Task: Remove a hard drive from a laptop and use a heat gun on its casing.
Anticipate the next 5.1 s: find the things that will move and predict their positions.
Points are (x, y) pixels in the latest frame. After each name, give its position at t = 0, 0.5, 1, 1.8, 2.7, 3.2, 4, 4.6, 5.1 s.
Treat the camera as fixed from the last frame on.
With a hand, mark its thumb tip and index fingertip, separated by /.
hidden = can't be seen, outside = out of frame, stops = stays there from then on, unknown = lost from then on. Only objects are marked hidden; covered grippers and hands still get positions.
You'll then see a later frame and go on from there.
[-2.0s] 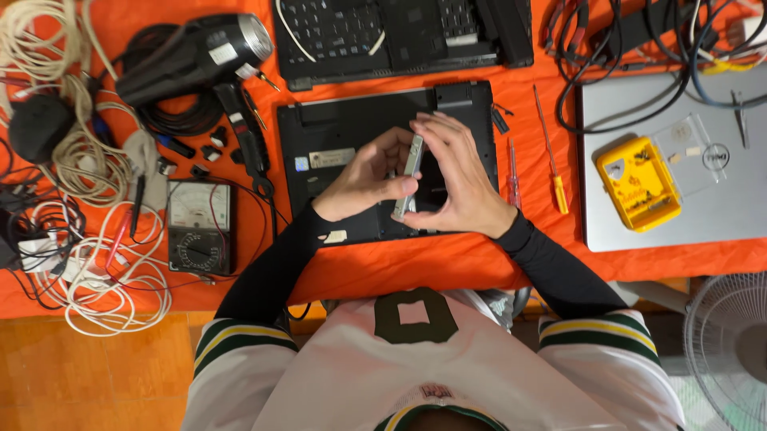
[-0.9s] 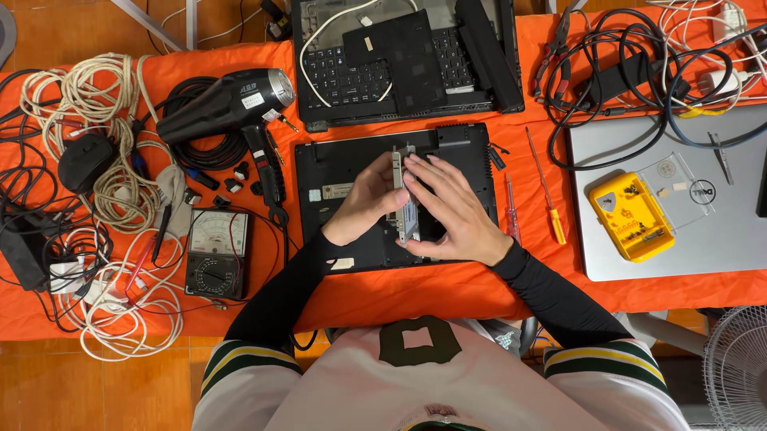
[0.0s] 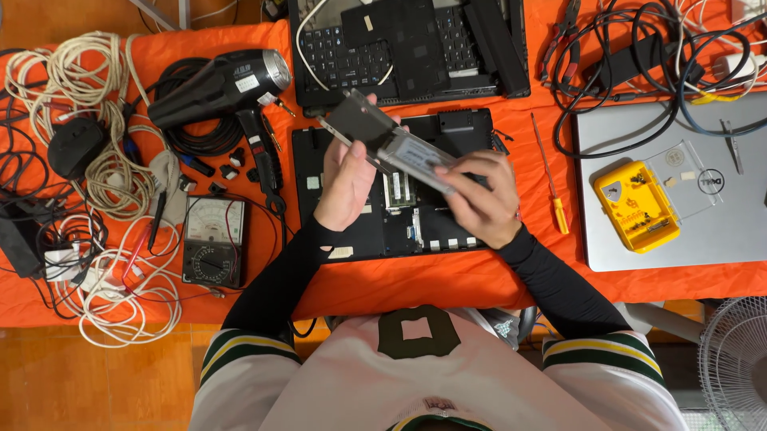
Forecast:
silver 2.5-inch drive: (419, 160) (476, 124) (457, 113) (228, 107) (155, 66) (313, 100) (335, 108) (348, 123) (353, 121)
dark metal drive caddy: (356, 122) (420, 140) (435, 167) (420, 142) stops
black hair dryer: (225, 86) (225, 86) (225, 86) (260, 133) (441, 111) (575, 253) (519, 242) (516, 242) (519, 233)
left hand: (360, 143)/(367, 102) (400, 143)/(403, 121) (424, 165)/(412, 126) (187, 113)/(208, 99) (146, 92)/(137, 34) (286, 118)/(321, 50) (309, 124)/(349, 63) (324, 162)/(362, 75) (350, 156)/(356, 70)
right hand: (446, 186)/(443, 172) (498, 143)/(506, 131) (487, 135)/(491, 116) (245, 112)/(251, 98) (442, 159)/(444, 142) (522, 261)/(525, 260) (481, 251)/(483, 254) (482, 255)/(480, 246) (481, 248)/(484, 240)

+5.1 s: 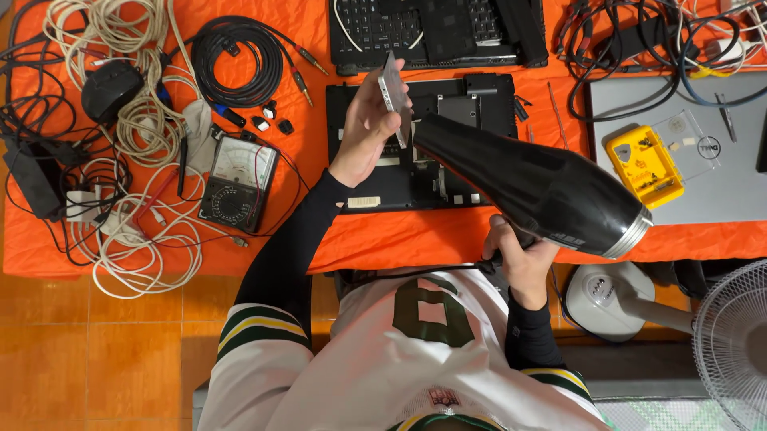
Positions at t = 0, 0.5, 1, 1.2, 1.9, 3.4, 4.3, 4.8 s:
silver 2.5-inch drive: (395, 99) (403, 99) (415, 99) (405, 109) (407, 119) (401, 117) (405, 119) (398, 105)
black hair dryer: (542, 186) (542, 184) (549, 184) (550, 186) (554, 179) stops
left hand: (395, 121)/(398, 65) (408, 126)/(404, 73) (412, 134)/(417, 74) (391, 121)/(413, 80) (388, 122)/(418, 88) (379, 116)/(412, 83) (385, 124)/(419, 89) (368, 85)/(406, 56)
right hand: (500, 223)/(503, 215) (500, 218)/(502, 211) (504, 219)/(504, 210) (504, 220)/(503, 215) (507, 214)/(504, 205) (509, 212)/(506, 211) stops

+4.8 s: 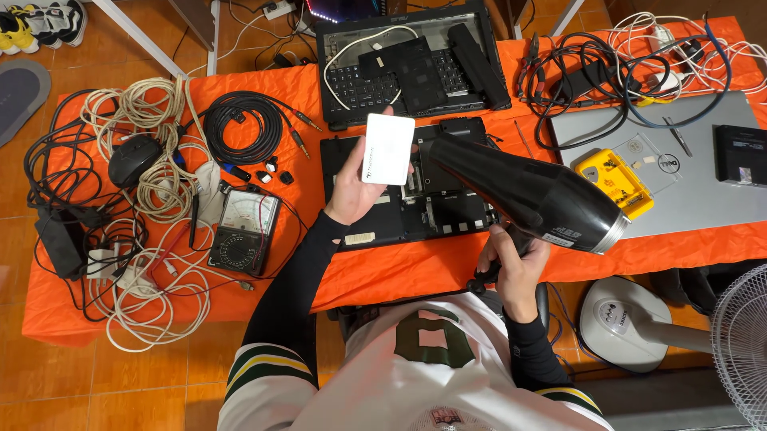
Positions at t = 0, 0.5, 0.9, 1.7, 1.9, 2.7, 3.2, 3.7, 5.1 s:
silver 2.5-inch drive: (387, 150) (356, 129) (368, 132) (373, 133) (374, 134) (397, 154) (367, 129) (364, 132) (388, 133)
black hair dryer: (535, 195) (512, 196) (502, 203) (501, 205) (504, 204) (531, 198) (519, 198) (509, 200) (522, 197)
left hand: (359, 136)/(390, 111) (330, 128)/(358, 107) (385, 153)/(362, 106) (391, 154)/(357, 105) (383, 149)/(358, 100) (372, 150)/(405, 133) (338, 130)/(373, 107) (362, 150)/(359, 98) (366, 135)/(384, 132)
right hand: (495, 229)/(497, 226) (481, 232)/(478, 230) (469, 236)/(468, 231) (471, 239)/(470, 228) (471, 238)/(472, 228) (490, 233)/(489, 230) (483, 232)/(483, 225) (476, 236)/(476, 231) (485, 230)/(481, 229)

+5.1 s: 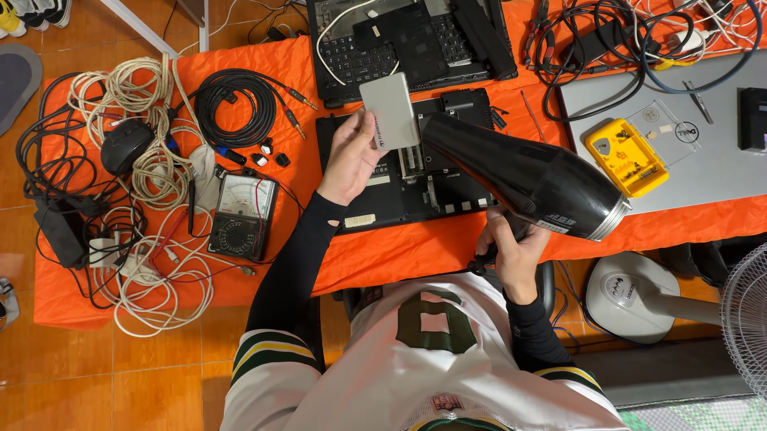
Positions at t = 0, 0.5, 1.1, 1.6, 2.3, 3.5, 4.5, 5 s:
silver 2.5-inch drive: (389, 113) (365, 126) (371, 123) (384, 122) (383, 124) (382, 125) (369, 113) (376, 126)
black hair dryer: (533, 177) (513, 180) (505, 180) (517, 179) (521, 182) (517, 183) (504, 186) (510, 182)
left hand: (366, 116)/(385, 112) (360, 126)/(380, 92) (372, 134)/(376, 93) (393, 151)/(388, 96) (401, 152)/(380, 92) (376, 121)/(385, 108) (354, 127)/(379, 93) (356, 140)/(391, 108)
right hand: (493, 213)/(490, 212) (478, 217)/(476, 213) (474, 219)/(474, 220) (483, 217)/(480, 212) (487, 218)/(486, 211) (482, 218)/(481, 213) (476, 225)/(474, 221) (479, 220)/(477, 221)

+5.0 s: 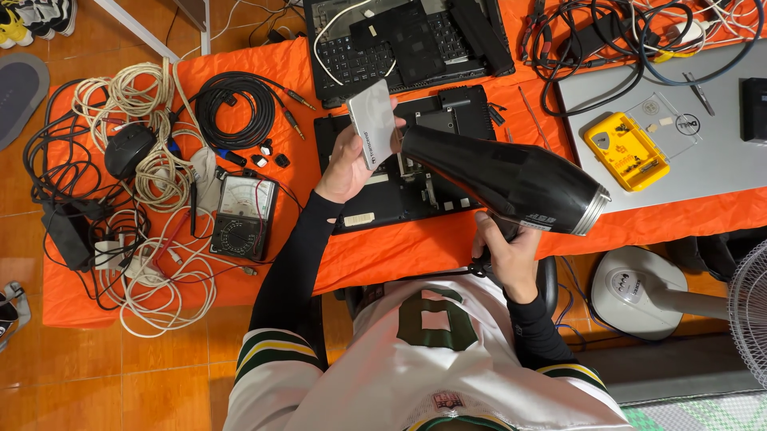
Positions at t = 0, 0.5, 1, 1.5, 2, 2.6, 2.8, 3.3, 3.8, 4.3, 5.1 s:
silver 2.5-inch drive: (374, 123) (393, 146) (396, 142) (397, 144) (397, 151) (393, 154) (392, 151) (389, 148) (401, 137) (393, 148) (394, 146)
black hair dryer: (512, 177) (530, 176) (531, 177) (532, 180) (531, 181) (531, 179) (527, 178) (532, 176) (529, 181) (527, 174) (532, 180)
left hand: (354, 138)/(390, 104) (374, 157)/(409, 135) (384, 155)/(408, 123) (381, 154)/(411, 132) (383, 162)/(413, 139) (372, 158)/(408, 145) (369, 156)/(408, 142) (367, 149)/(408, 142) (389, 160)/(411, 122) (373, 155)/(408, 139) (373, 155)/(406, 146)
right hand: (481, 216)/(479, 217) (492, 211)/(489, 209) (493, 214)/(491, 210) (493, 218)/(492, 204) (494, 216)/(491, 215) stops

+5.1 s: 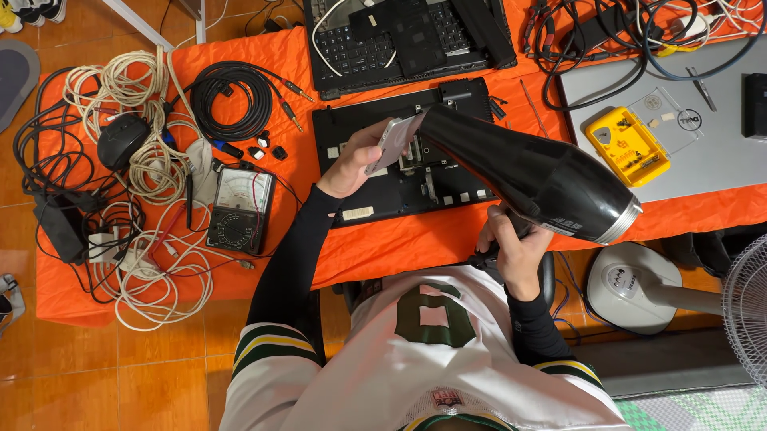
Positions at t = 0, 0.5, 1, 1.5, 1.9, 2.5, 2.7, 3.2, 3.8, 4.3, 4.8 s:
silver 2.5-inch drive: (395, 141) (393, 146) (393, 147) (401, 149) (399, 150) (371, 125) (363, 111) (372, 101) (365, 107) (364, 121) (350, 104)
black hair dryer: (536, 176) (532, 177) (532, 176) (536, 176) (533, 180) (521, 178) (509, 180) (512, 175) (560, 140) (601, 133) (582, 130)
left hand: (374, 150)/(408, 141) (377, 149)/(410, 140) (377, 151)/(414, 135) (387, 162)/(414, 128) (385, 159)/(415, 132) (349, 134)/(392, 101) (352, 126)/(370, 81) (389, 128)/(360, 78) (343, 102)/(365, 91) (352, 124)/(336, 104) (412, 103)/(399, 69)
right hand: (495, 211)/(492, 209) (492, 216)/(491, 211) (492, 213)/(491, 206) (497, 213)/(495, 206) (495, 219)/(492, 211) (488, 215)/(489, 209) (480, 218)/(483, 218) (480, 213)/(480, 206) (517, 181)/(517, 175) (555, 168)/(562, 157) (537, 161)/(539, 154)

